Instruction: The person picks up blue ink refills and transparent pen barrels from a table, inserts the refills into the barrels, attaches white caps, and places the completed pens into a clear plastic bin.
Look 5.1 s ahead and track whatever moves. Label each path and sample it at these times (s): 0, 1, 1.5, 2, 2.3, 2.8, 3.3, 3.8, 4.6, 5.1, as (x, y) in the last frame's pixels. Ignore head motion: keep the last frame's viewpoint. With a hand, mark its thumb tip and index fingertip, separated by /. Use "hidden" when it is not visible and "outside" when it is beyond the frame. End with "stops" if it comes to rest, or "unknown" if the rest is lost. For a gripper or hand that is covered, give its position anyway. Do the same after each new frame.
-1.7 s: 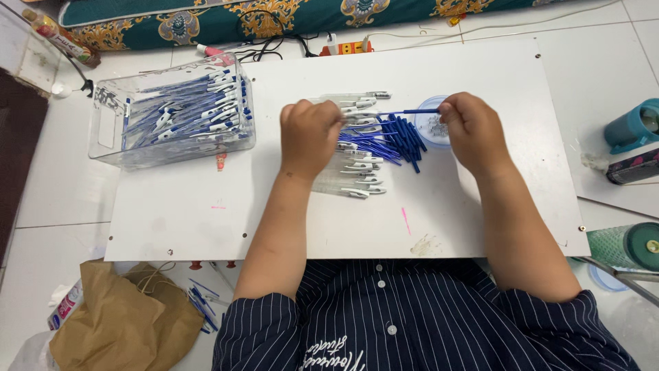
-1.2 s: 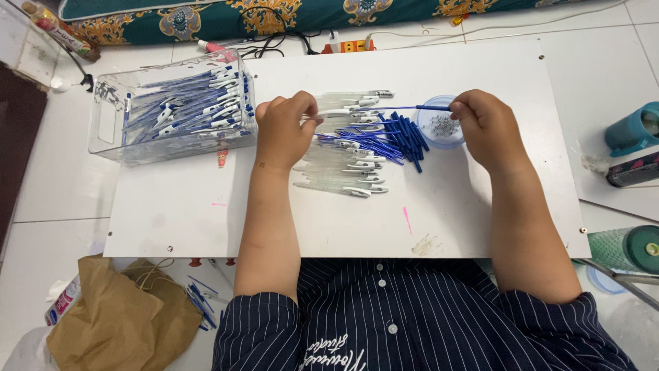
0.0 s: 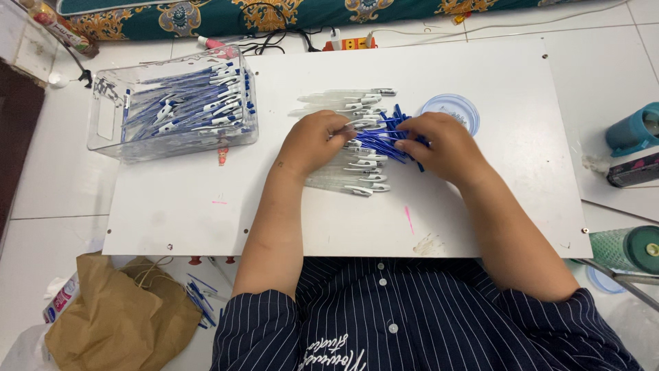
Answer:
clear pen barrel with white clip: (340, 126) (364, 124) (337, 107) hidden hidden hidden hidden hidden hidden hidden
clear pen barrel with white clip: hidden hidden hidden (202, 103) (194, 98) (371, 133) (379, 131) (331, 115) (352, 128) (331, 115)
dark blue pen plunger: hidden hidden hidden hidden hidden hidden (412, 129) (429, 109) (405, 129) (403, 128)
left hand: (348, 136)/(356, 132) (381, 124)/(380, 112) (331, 108)/(335, 103) (216, 107)/(214, 94) (210, 101)/(210, 91) (388, 141)/(402, 100) (380, 139)/(384, 127) (334, 120)/(338, 109) (353, 131)/(359, 121) (332, 118)/(334, 109)
right hand: (401, 141)/(397, 126) (401, 125)/(401, 122) (458, 113)/(462, 109) (468, 106)/(468, 106) (465, 107)/(466, 106) (408, 134)/(404, 125) (416, 124)/(413, 131) (456, 101)/(447, 114) (414, 129)/(408, 126) (415, 123)/(412, 122)

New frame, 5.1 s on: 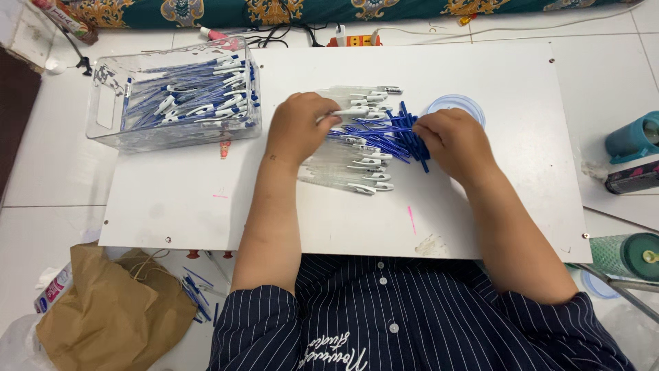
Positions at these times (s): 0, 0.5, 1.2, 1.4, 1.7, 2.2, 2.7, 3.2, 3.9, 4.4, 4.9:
clear pen barrel with white clip: (336, 113) (338, 116) (384, 129) (358, 121) (343, 122) hidden hidden hidden hidden hidden hidden
clear pen barrel with white clip: hidden hidden hidden hidden hidden hidden hidden (203, 84) (305, 79) (383, 127) (383, 125)
thin blue ink refill: hidden hidden hidden hidden hidden hidden hidden hidden (305, 79) (379, 127) (381, 125)
left hand: (336, 116)/(339, 107) (335, 121)/(340, 114) (392, 136)/(397, 132) (362, 126)/(364, 116) (350, 120)/(350, 110) (337, 123)/(341, 116) (334, 196)/(336, 193) (203, 96)/(210, 79) (281, 90)/(294, 78) (359, 132)/(377, 123) (354, 130)/(374, 125)
right hand: (419, 125)/(416, 123) (421, 118)/(418, 121) (400, 135)/(398, 130) (429, 118)/(428, 111) (460, 115)/(456, 107) (462, 119)/(462, 111) (460, 118)/(461, 117) (467, 113)/(466, 112) (433, 118)/(427, 108) (435, 119)/(429, 117) (437, 113)/(430, 131)

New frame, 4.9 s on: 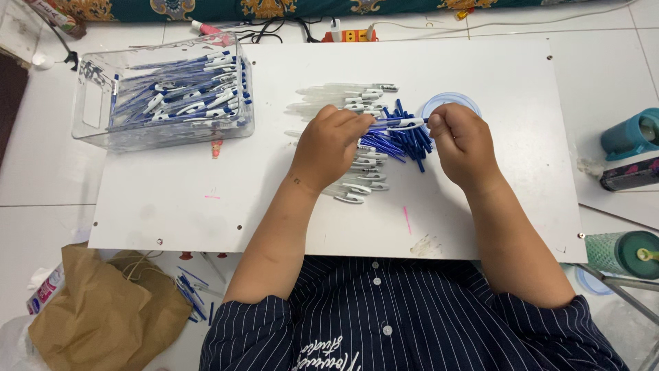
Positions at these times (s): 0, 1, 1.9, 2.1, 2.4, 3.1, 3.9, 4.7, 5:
clear pen barrel with white clip: (383, 124) (334, 98) (340, 111) (335, 113) (339, 107) (375, 124) hidden hidden hidden
dark blue pen plunger: (425, 121) (432, 109) (429, 113) (422, 123) hidden hidden hidden hidden hidden
thin blue ink refill: (381, 124) (390, 100) (366, 118) (358, 124) hidden hidden hidden hidden hidden
clear pen barrel with white clip: hidden hidden hidden hidden hidden hidden hidden (199, 62) (377, 121)
left hand: (354, 129)/(374, 123) (316, 102)/(326, 99) (332, 115)/(334, 117) (323, 119)/(325, 114) (330, 118)/(338, 108) (359, 113)/(383, 117) (299, 116)/(306, 99) (197, 71)/(204, 64) (362, 128)/(374, 120)
right hand: (438, 111)/(432, 130) (457, 106)/(445, 124) (455, 107)/(443, 121) (442, 120)/(440, 127) (432, 117)/(433, 127) (418, 123)/(411, 133) (454, 108)/(456, 102) (449, 112)/(447, 109) (429, 117)/(423, 110)

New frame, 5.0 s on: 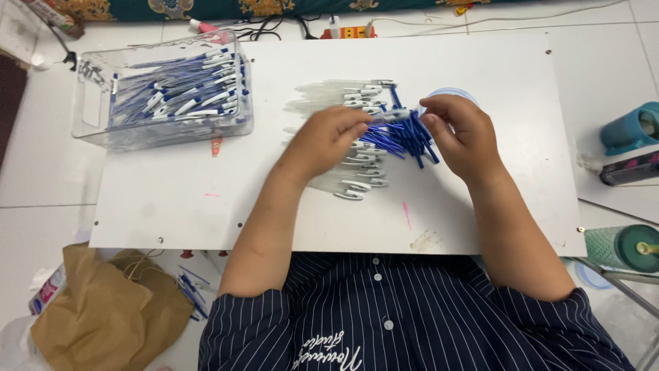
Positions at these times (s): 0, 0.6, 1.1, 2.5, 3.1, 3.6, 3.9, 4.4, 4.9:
clear pen barrel with white clip: (375, 117) (375, 128) (333, 106) (325, 112) (326, 106) (377, 123) (340, 132) (330, 132) hidden
dark blue pen plunger: (416, 111) (412, 127) (436, 103) (401, 117) (395, 123) hidden hidden hidden hidden
thin blue ink refill: (373, 118) (373, 129) (391, 103) (361, 118) (357, 123) hidden hidden hidden hidden
left hand: (360, 124)/(371, 116) (369, 132)/(378, 129) (324, 113)/(332, 106) (321, 115)/(324, 109) (319, 114)/(321, 108) (382, 133)/(380, 136) (342, 137)/(344, 127) (336, 132)/(336, 119) (318, 113)/(323, 109)
right hand: (427, 113)/(421, 106) (416, 122)/(409, 130) (461, 105)/(453, 114) (408, 120)/(404, 115) (399, 125)/(398, 115) (390, 133)/(387, 127) (450, 102)/(448, 95) (439, 99)/(436, 93) (416, 87)/(411, 93)

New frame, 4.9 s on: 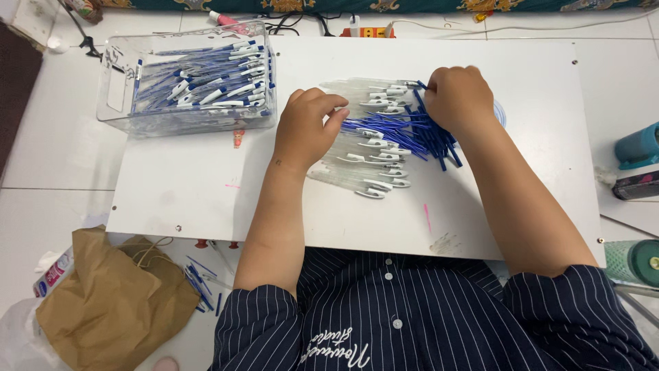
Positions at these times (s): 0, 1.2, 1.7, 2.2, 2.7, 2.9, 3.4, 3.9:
clear pen barrel with white clip: hidden (222, 87) (405, 118) (406, 138) (378, 118) (367, 109) (363, 103) (345, 119)
dark blue pen plunger: hidden hidden (440, 109) (441, 131) (476, 99) (483, 97) (457, 104) (438, 112)
thin blue ink refill: hidden hidden hidden (404, 139) (428, 108) (430, 102) (408, 109) (394, 115)
left hand: (342, 110)/(347, 106) (233, 89)/(232, 89) (395, 134)/(421, 110) (401, 142)/(413, 133) (370, 126)/(385, 116) (356, 119)/(371, 108) (385, 116)/(377, 93) (338, 123)/(353, 119)
right hand: (439, 91)/(434, 96) (497, 99)/(492, 89) (452, 121)/(448, 107) (445, 128)/(444, 126) (508, 92)/(503, 99) (514, 89)/(510, 100) (482, 96)/(479, 108) (453, 114)/(453, 121)

